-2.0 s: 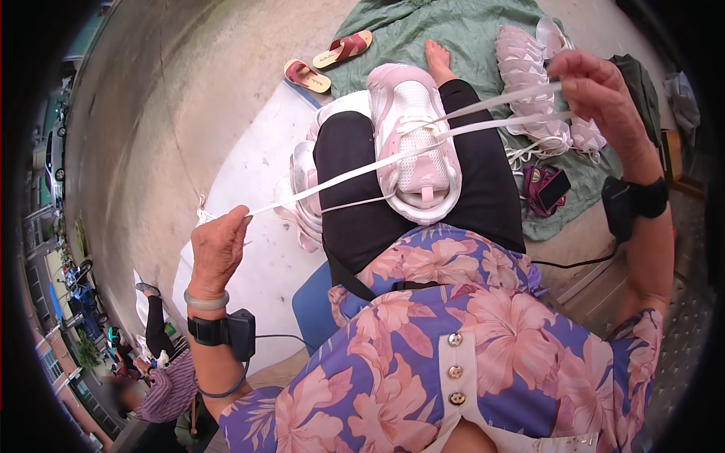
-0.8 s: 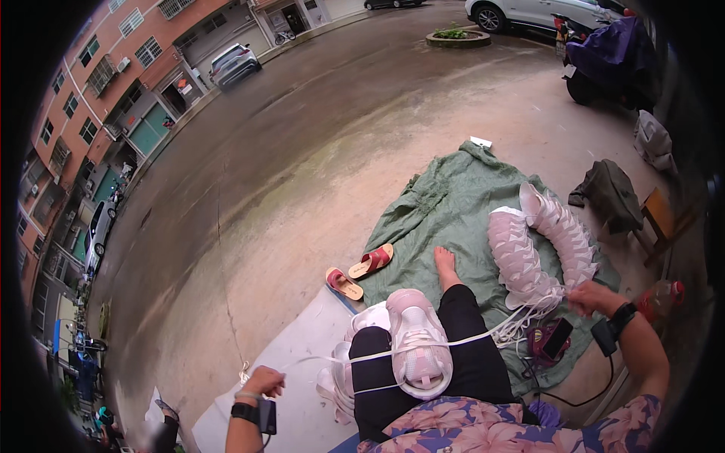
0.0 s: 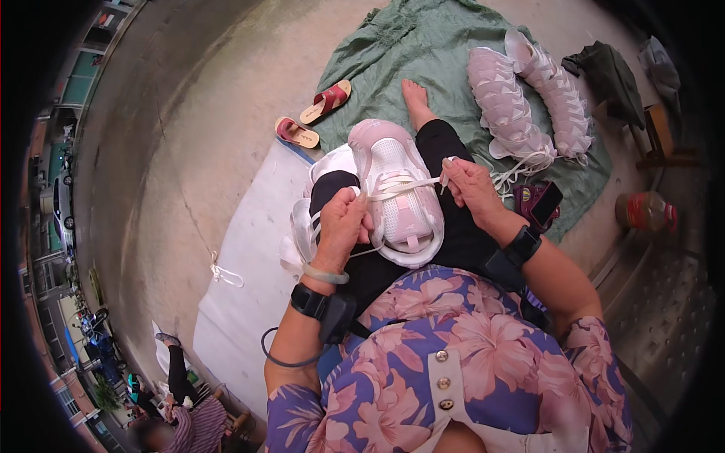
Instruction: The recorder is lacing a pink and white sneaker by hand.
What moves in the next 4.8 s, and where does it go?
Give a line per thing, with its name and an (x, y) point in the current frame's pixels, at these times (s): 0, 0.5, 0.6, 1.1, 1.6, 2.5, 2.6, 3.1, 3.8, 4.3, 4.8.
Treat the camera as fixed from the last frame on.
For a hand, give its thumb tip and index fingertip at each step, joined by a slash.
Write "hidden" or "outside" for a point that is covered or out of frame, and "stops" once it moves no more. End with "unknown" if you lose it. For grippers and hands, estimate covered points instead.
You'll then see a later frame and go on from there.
pink and white sneaker: (397, 193) (397, 189) (397, 190) (398, 190) (395, 190) (394, 191) (392, 191) (391, 190) (386, 195) (379, 187) (387, 183)
white shoelace: (399, 186) (397, 185) (397, 185) (398, 186) (394, 185) (392, 185) (391, 185) (390, 184) (378, 189) (368, 184) (385, 182)
left hand: (365, 195)/(367, 209) (359, 197)/(361, 205) (359, 199)/(362, 204) (364, 207)/(366, 213) (366, 199)/(368, 201) (366, 196)/(364, 201) (363, 197)/(363, 200) (367, 194)/(365, 201) (392, 221)/(371, 191) (372, 206)/(367, 188) (392, 201)/(388, 193)
right hand: (445, 162)/(444, 184) (435, 171)/(436, 180) (434, 174)/(436, 180) (430, 181)/(433, 183) (419, 188)/(426, 182) (418, 212)/(416, 184) (416, 212)/(413, 183) (418, 212)/(415, 184) (400, 202)/(388, 181) (382, 199)/(382, 195) (399, 191)/(405, 189)

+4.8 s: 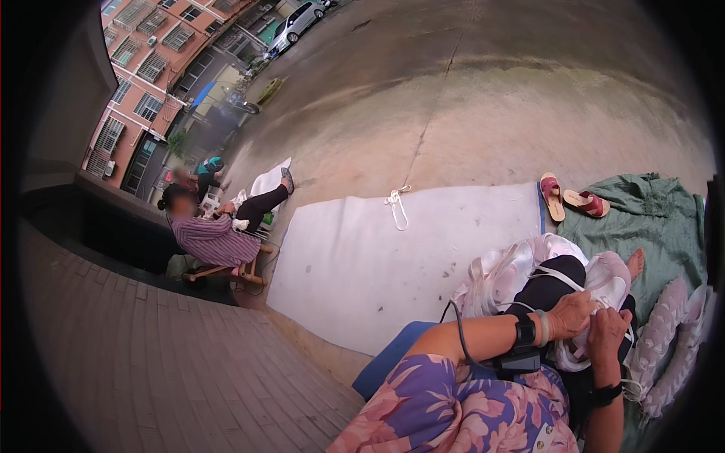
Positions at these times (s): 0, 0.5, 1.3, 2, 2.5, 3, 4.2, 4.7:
white shoelace: (597, 301) (596, 307) (604, 309) (603, 312) (616, 316) (613, 317) (615, 312) (611, 306)
left hand: (587, 316)/(590, 309) (584, 303)/(583, 298) (590, 267)/(589, 281) (585, 309)/(589, 302) (606, 319)/(607, 315) (600, 323)/(605, 319) (578, 251)/(582, 234) (601, 332)/(607, 325)
right hand: (598, 316)/(600, 318) (614, 416)/(613, 421) (596, 355)/(607, 345) (639, 403)/(643, 401) (590, 342)/(615, 322) (595, 341)/(609, 326) (622, 347)/(615, 348) (594, 329)/(586, 334)

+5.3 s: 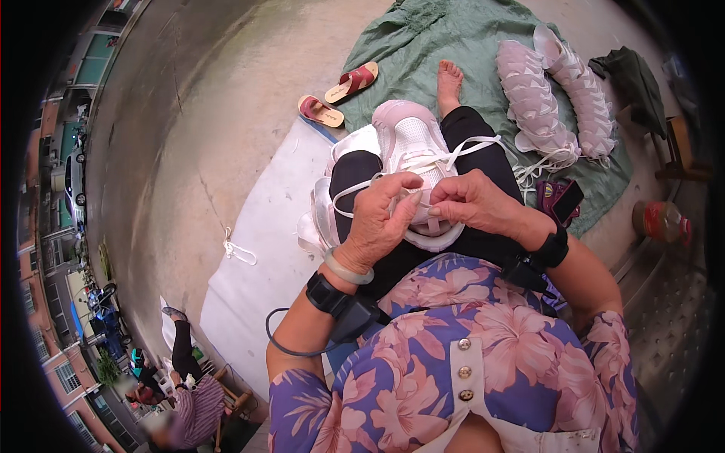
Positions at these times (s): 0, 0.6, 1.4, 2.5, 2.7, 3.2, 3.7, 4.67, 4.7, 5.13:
pink and white sneaker: (416, 171) (416, 171) (420, 174) (419, 175) (423, 175) (417, 176) (421, 177) (428, 176) stops
white shoelace: (423, 165) (423, 164) (421, 168) (422, 163) (423, 164) (425, 170) (431, 168) (444, 167) (444, 167) (439, 170)
left hand: (413, 194)/(416, 186) (433, 216)/(433, 215) (415, 197)/(412, 191) (420, 192)/(418, 180) (416, 194)/(413, 186) (399, 201)/(391, 196) (414, 191)/(411, 180) (440, 187)/(435, 179) (440, 187)/(436, 178) (419, 196)/(418, 189)
right hand: (433, 211)/(435, 212) (437, 206)/(441, 200) (446, 189)/(441, 176) (439, 186)/(438, 177) (442, 183)/(441, 175) (522, 175)/(520, 164) (547, 201)/(544, 196) (455, 184)/(452, 179) (455, 184)/(452, 179) (454, 191)/(458, 176)

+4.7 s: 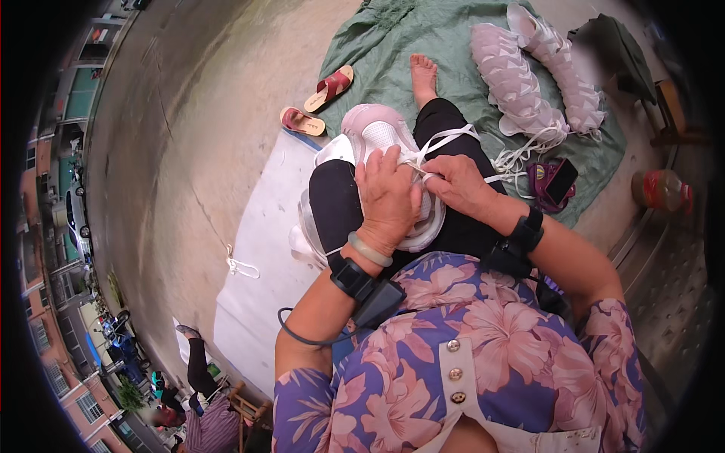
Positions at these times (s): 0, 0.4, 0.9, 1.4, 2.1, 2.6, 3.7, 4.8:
white shoelace: (416, 164) (410, 168) (395, 170) stops
left hand: (414, 185)/(408, 177) (392, 198)/(389, 191) (280, 258)/(275, 258) (367, 198)/(363, 193) (321, 245)/(317, 247) (286, 271)/(288, 280) (354, 216)/(345, 216) (386, 201)/(380, 198)
right hand: (429, 180)/(426, 175) (429, 187)/(432, 172) (426, 190)/(431, 166) (417, 150)/(419, 146) (412, 142)/(408, 158) (410, 161)/(414, 166) (412, 151)/(412, 149) (415, 164)/(415, 164)

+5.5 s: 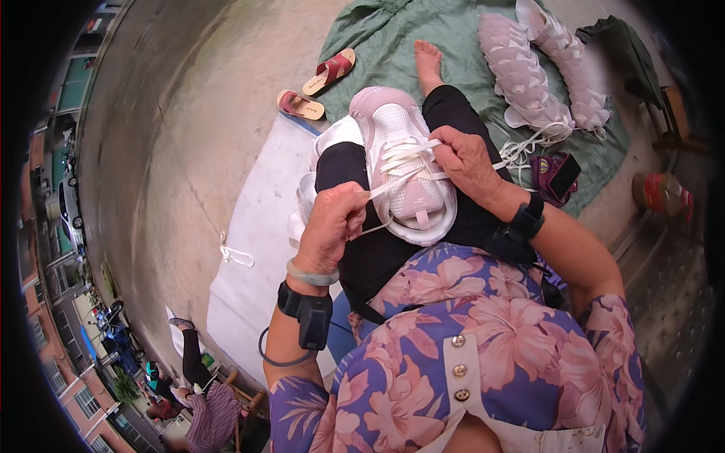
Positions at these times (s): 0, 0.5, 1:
pink and white sneaker: (406, 165) (406, 166) (406, 181)
white shoelace: (406, 157) (404, 159) (386, 167)
left hand: (364, 193)/(360, 209) (331, 239)/(330, 255) (342, 186)/(347, 177)
right hand: (439, 147)/(432, 142) (432, 161)/(433, 154) (394, 127)/(380, 151)

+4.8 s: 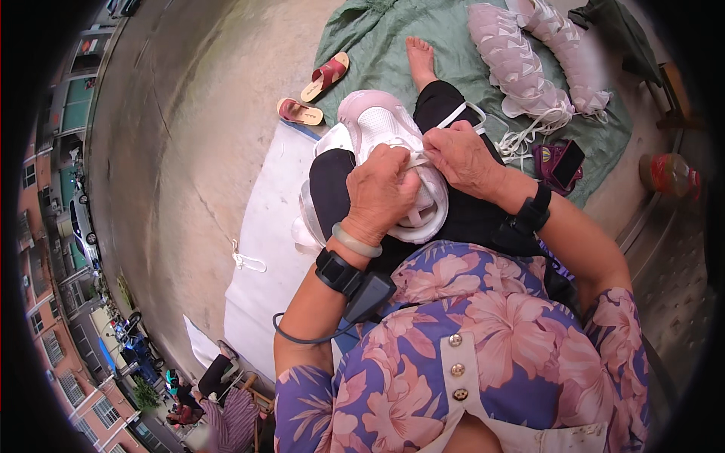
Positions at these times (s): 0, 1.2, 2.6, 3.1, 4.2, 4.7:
white shoelace: (411, 154) (392, 156) (406, 145) (400, 162) stops
left hand: (409, 169)/(406, 159) (378, 156)/(383, 155) (410, 167)/(406, 157) (286, 205)/(281, 203) (282, 221)/(285, 213) (279, 238)/(280, 233)
right hand: (430, 152)/(433, 149) (411, 169)/(411, 165) (433, 153)/(432, 154) (440, 156)/(440, 150) (436, 188)/(432, 162) (456, 165)/(456, 160)

